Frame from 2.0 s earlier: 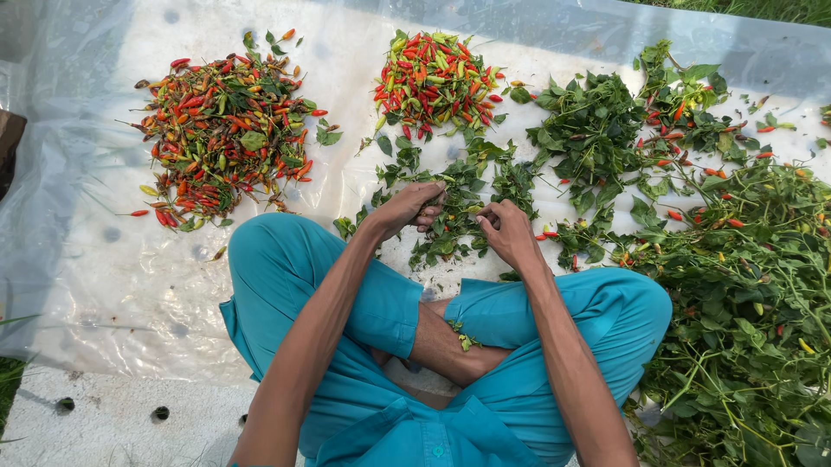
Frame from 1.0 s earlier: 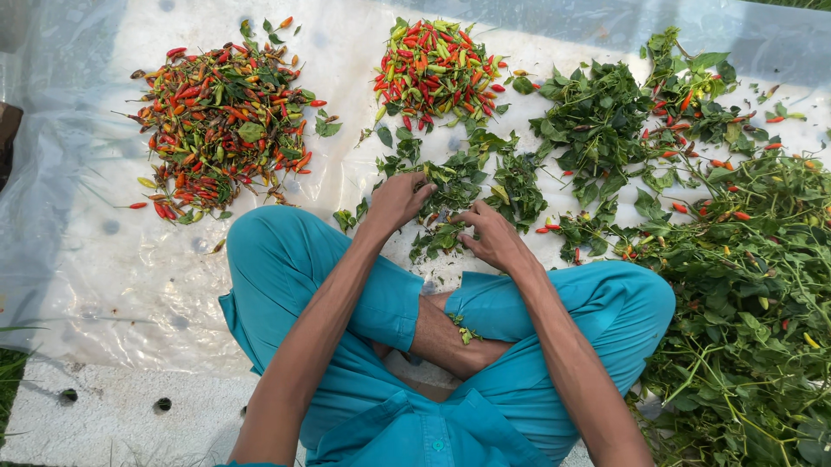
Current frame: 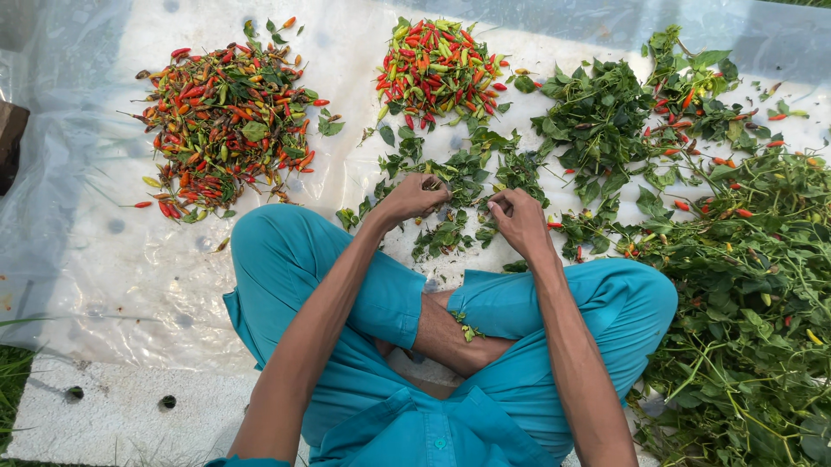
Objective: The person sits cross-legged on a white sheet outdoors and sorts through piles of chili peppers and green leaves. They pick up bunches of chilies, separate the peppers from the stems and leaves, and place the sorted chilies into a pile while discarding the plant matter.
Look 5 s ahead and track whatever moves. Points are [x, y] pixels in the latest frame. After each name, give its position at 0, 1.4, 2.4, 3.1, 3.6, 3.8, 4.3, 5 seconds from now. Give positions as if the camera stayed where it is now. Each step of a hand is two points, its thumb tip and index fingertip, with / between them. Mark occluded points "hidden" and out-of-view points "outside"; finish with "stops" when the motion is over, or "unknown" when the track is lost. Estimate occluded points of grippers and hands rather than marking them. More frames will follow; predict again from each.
left hand: [452, 191]/[442, 201] [458, 184]/[456, 196] [476, 200]/[483, 196] [485, 201]/[480, 203] [420, 174]/[424, 180] [404, 203]/[410, 192] [430, 192]/[424, 204] [420, 155]/[422, 166]
right hand: [491, 205]/[489, 203] [503, 195]/[501, 196] [505, 212]/[497, 198] [526, 199]/[527, 191] [520, 195]/[520, 188] [519, 192]/[519, 186] [519, 189]/[519, 185] [464, 234]/[463, 231]

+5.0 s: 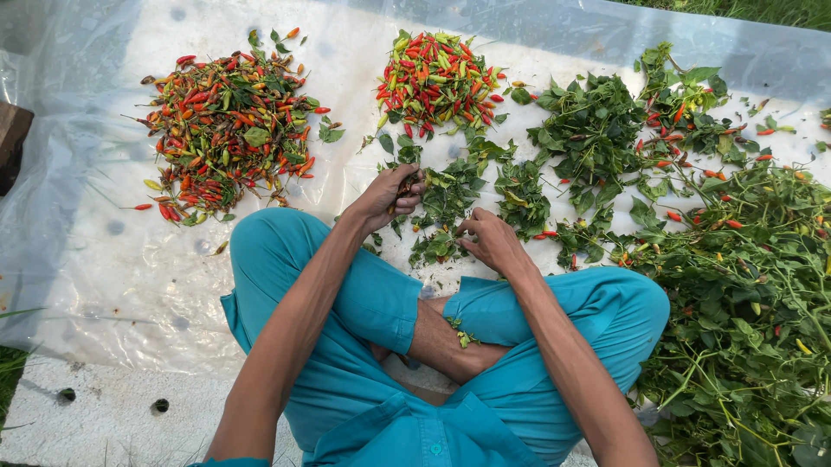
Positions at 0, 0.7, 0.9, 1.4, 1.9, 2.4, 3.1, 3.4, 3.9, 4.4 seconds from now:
left hand: [419, 164]/[421, 175] [431, 173]/[434, 190] [436, 178]/[434, 198] [454, 213]/[452, 223] [460, 227]/[451, 242] [453, 232]/[448, 231] [431, 208]/[433, 192] [304, 59]/[296, 69] [289, 62]/[286, 48] [447, 202]/[460, 190]
right hand: [462, 243]/[461, 239] [458, 242]/[459, 238] [460, 226]/[460, 225] [458, 222]/[458, 224] [459, 230]/[459, 227] [460, 226]/[461, 224] [462, 222]/[460, 225] [463, 227]/[464, 228] [464, 221]/[465, 222] [473, 210]/[472, 213]

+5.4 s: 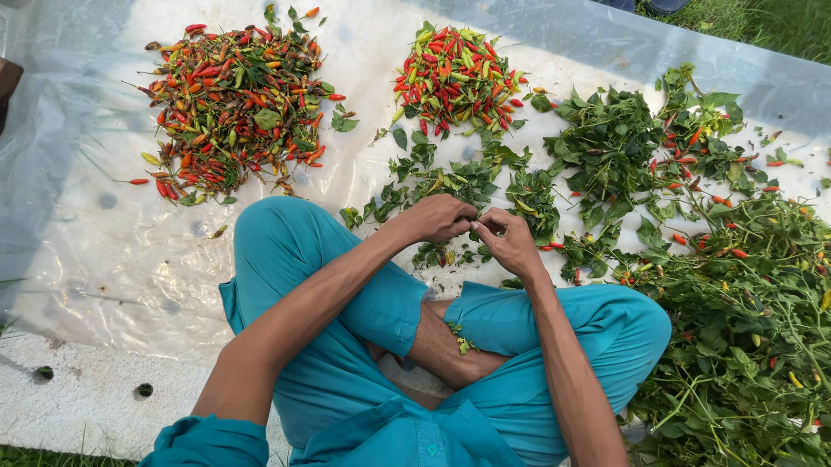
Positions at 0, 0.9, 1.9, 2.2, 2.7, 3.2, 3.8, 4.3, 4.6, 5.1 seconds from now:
left hand: [468, 221]/[463, 230] [431, 227]/[415, 228] [442, 188]/[467, 195] [444, 205]/[462, 197] [384, 123]/[391, 108] [305, 48]/[308, 44] [437, 259]/[454, 247] [444, 257]/[452, 255] [439, 202]/[445, 208] [447, 240]/[449, 216]
right hand: [473, 225]/[475, 233] [502, 208]/[501, 212] [502, 204]/[500, 210] [500, 207]/[500, 212] [495, 210]/[497, 215] [498, 209]/[501, 215] [495, 221]/[495, 213] [501, 215]/[500, 212] stops

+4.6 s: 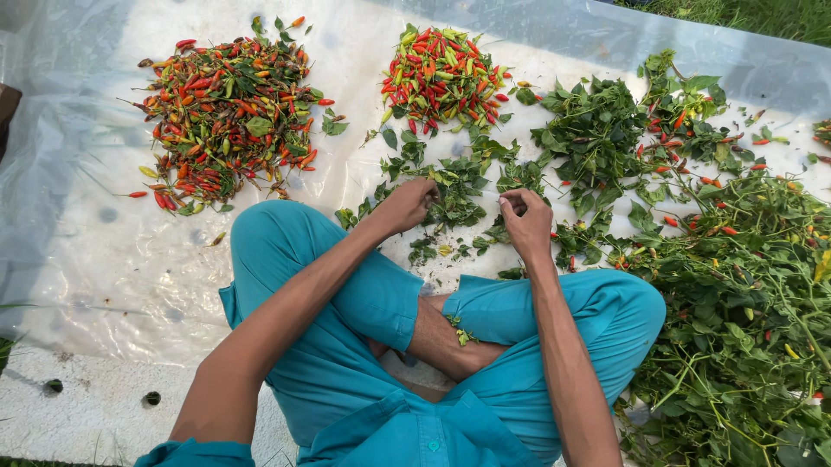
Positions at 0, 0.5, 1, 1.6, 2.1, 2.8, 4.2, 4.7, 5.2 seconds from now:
bunch of stripped green leaves: [596, 131] [596, 131] [596, 131] [596, 131] [596, 131] [596, 131] [596, 131] [596, 120] [570, 145]
clump of loose leaf scraps: [456, 192] [456, 192] [456, 192] [456, 192] [442, 190] [502, 197] [489, 189] hidden hidden
left hand: [432, 195]/[438, 201] [443, 233]/[443, 209] [427, 172]/[425, 183] [319, 37]/[321, 70] [336, 67]/[341, 74] [394, 116]/[396, 118] [400, 128]/[402, 129] [408, 135]/[409, 138] [417, 138]/[418, 141]
right hand: [502, 201]/[501, 197] [498, 202]/[498, 199] [497, 200]/[496, 198] [485, 205]/[482, 206] [422, 231]/[416, 188] [500, 217]/[513, 176] [502, 209]/[488, 202] [543, 148]/[601, 96] [583, 173]/[579, 137]

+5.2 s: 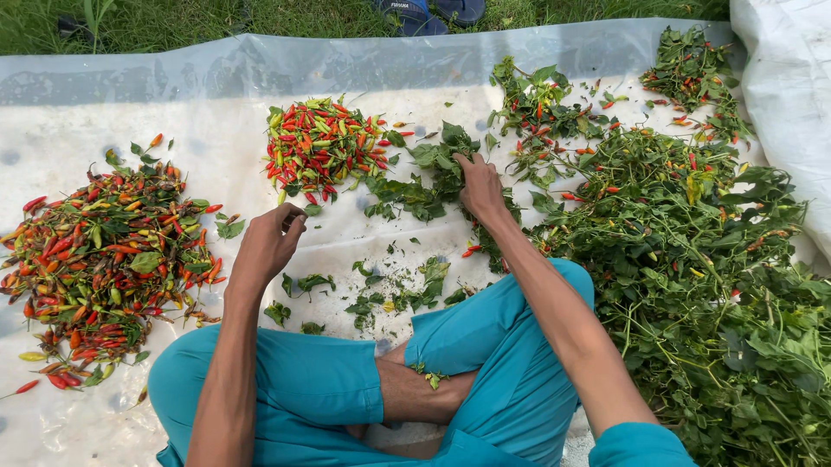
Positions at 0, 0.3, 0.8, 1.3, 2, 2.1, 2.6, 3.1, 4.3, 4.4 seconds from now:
bunch of stripped green leaves: [452, 166] [557, 131] outside hidden hidden hidden hidden hidden hidden hidden
bunch of leafy chili branches: [645, 185] [645, 185] [645, 185] [645, 185] [653, 189] [651, 185] [624, 190] [608, 174] [661, 111] [580, 148]
left hand: [303, 220]/[307, 220] [309, 224]/[313, 223] [315, 232]/[320, 231] [312, 232]/[312, 236] [310, 238]/[309, 241] [309, 239]/[308, 241] [311, 238]/[310, 235] [309, 240]/[307, 237] [301, 236]/[303, 233] [300, 236]/[302, 233]
right hand: [472, 185]/[456, 157] [542, 166]/[562, 139] outside [795, 256]/outside [617, 183]/[684, 162] [619, 183]/[684, 163] [579, 197]/[611, 163] [593, 155]/[643, 133] [669, 114]/[698, 94] [590, 155]/[615, 134]

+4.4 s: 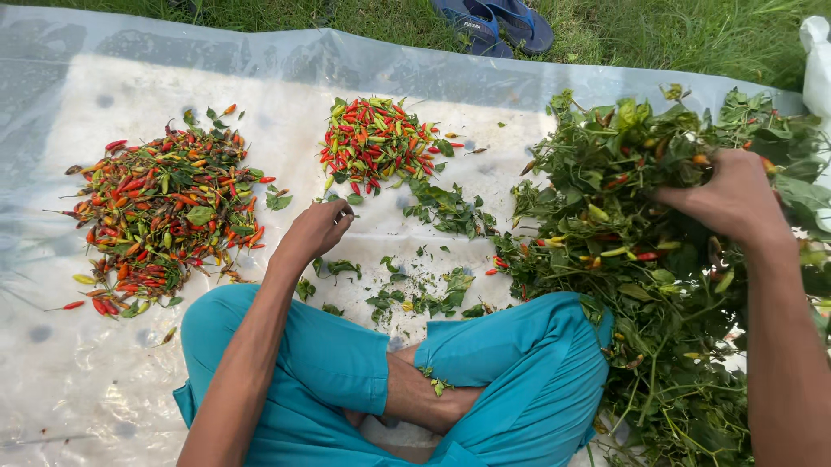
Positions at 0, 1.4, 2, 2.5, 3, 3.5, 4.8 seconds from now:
bunch of leafy chili branches: [640, 185] [576, 196] [613, 204] [601, 212] stops
leafy sprig with red chili: hidden hidden hidden [391, 264] [398, 278] [425, 268] [456, 253]
left hand: [349, 218]/[350, 216] [387, 266]/[392, 234] [377, 234]/[373, 203] [354, 211]/[364, 205] [394, 247]/[411, 236] [414, 277]/[428, 249] [393, 245]/[395, 242]
right hand: [648, 195]/[676, 179] [589, 196]/[614, 163] [674, 203]/[680, 175] [372, 282]/[373, 256] [405, 261]/[404, 265] [429, 239]/[436, 240] [499, 221]/[494, 230]

